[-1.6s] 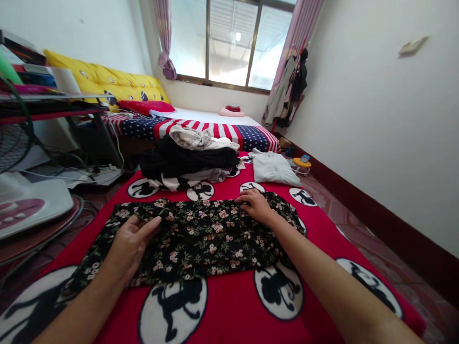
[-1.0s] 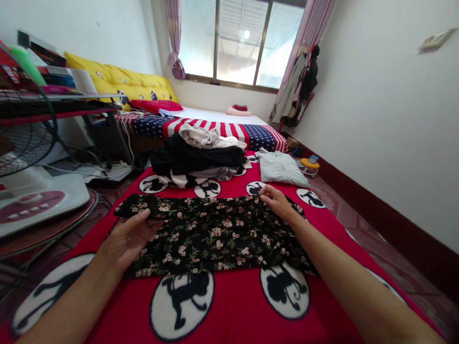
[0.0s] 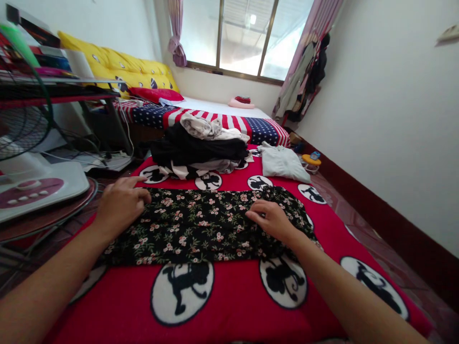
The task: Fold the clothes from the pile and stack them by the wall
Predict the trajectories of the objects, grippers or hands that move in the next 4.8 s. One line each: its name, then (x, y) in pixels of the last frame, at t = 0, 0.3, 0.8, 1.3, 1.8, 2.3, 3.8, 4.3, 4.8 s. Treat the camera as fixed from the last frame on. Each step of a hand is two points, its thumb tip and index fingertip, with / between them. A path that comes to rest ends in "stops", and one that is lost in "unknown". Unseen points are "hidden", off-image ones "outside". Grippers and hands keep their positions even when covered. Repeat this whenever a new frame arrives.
black floral garment: (204, 226) (208, 226) (209, 227) (208, 227) (226, 225) (225, 222) (245, 222) (272, 225) (271, 223)
left hand: (145, 198)/(152, 203) (192, 196)/(194, 194) (195, 199)/(194, 198) (204, 204)/(207, 202) (188, 221)/(192, 203) (136, 215)/(139, 208) (217, 205)/(216, 193) (269, 224)/(268, 204) (254, 272)/(265, 254)
right hand: (249, 211)/(251, 215) (271, 186)/(271, 182) (279, 186)/(279, 191) (266, 188)/(264, 181) unknown

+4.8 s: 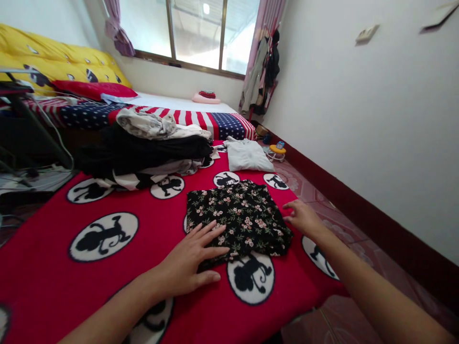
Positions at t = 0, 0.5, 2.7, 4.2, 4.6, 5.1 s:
black floral garment: (238, 220) (235, 225) (245, 131) (243, 153) stops
white shirt with gray flowers: (146, 124) (146, 124) (146, 124) hidden (166, 144) (193, 247)
left hand: (220, 278)/(232, 254) (203, 198)/(206, 193) (201, 196)/(203, 192) unknown
right hand: (281, 217)/(278, 208) (255, 189)/(254, 187) (251, 136)/(251, 136) (224, 185)/(222, 184) (228, 177)/(225, 180) (219, 191)/(220, 184)

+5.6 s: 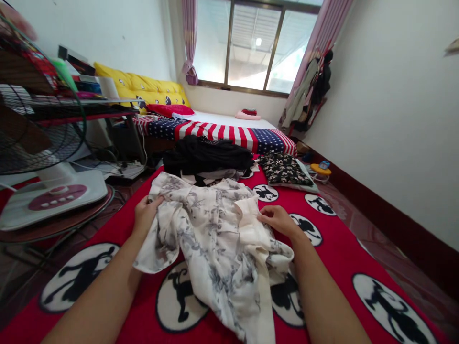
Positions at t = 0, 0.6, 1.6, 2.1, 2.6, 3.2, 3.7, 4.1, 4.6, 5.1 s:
white shirt with gray flowers: (215, 239) (221, 240) (220, 234) (213, 236) (216, 241) (214, 231) (208, 245) (214, 247) (203, 240) (203, 245)
left hand: (164, 196)/(162, 195) (234, 230)/(241, 212) (187, 226)/(175, 232) (192, 187)/(192, 186) (202, 224)/(206, 225) (213, 296)/(221, 273) (171, 203)/(179, 200) (185, 249)/(189, 231) (173, 183)/(178, 179) (205, 214)/(203, 200)
right hand: (259, 215)/(260, 217) (271, 197)/(272, 194) (253, 210)/(251, 211) (258, 205)/(255, 202) (264, 214)/(266, 208) (257, 200)/(256, 203) (226, 227)/(226, 232) (226, 228)/(226, 231) (229, 223)/(227, 221) (270, 206)/(278, 197)

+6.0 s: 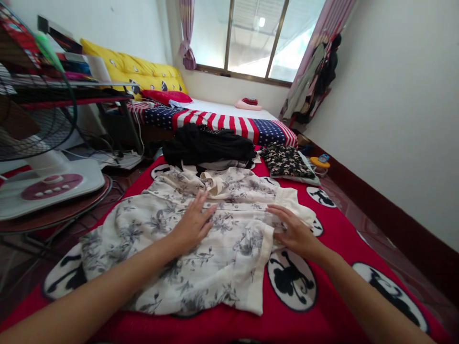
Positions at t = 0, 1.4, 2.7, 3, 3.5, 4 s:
white shirt with gray flowers: (204, 239) (203, 226) (219, 283) (236, 242) (224, 224) (211, 250)
left hand: (211, 222)/(218, 207) (187, 275)/(190, 274) (112, 219)/(126, 216) (183, 166)/(186, 160) (189, 256)/(202, 229) (138, 280)/(153, 289)
right hand: (276, 230)/(266, 211) (280, 213)/(271, 210) (349, 261)/(323, 241) (290, 186)/(287, 181) (256, 250)/(246, 236) (262, 239)/(262, 226)

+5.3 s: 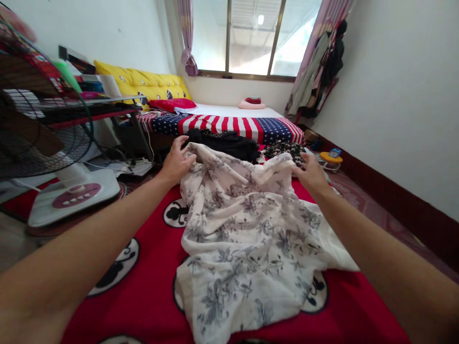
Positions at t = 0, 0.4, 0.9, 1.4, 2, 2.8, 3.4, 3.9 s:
white shirt with gray flowers: (247, 234) (249, 225) (247, 207) (256, 204) (244, 214) (242, 222) (241, 218) (238, 222)
left hand: (195, 162)/(193, 148) (193, 211)/(185, 194) (179, 217)/(187, 203) (186, 204)/(196, 198) (152, 256)/(142, 259) (153, 204)/(151, 198) (170, 179)/(169, 167) (142, 275)/(109, 293)
right hand: (286, 173)/(288, 165) (224, 292)/(218, 258) (277, 189)/(274, 185) (271, 217)/(283, 204) (267, 211)/(277, 193) (259, 248)/(253, 244) (261, 231)/(257, 225) (260, 234)/(254, 227)

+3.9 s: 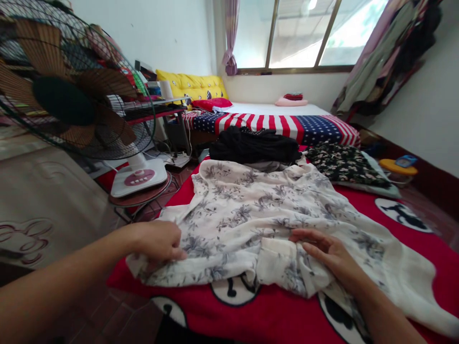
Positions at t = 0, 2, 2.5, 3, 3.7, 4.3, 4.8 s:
white shirt with gray flowers: (276, 225) (263, 235) (264, 222) (264, 211) (272, 209) (271, 223) (270, 221)
left hand: (185, 252)/(162, 259) (214, 299)/(246, 268) unknown

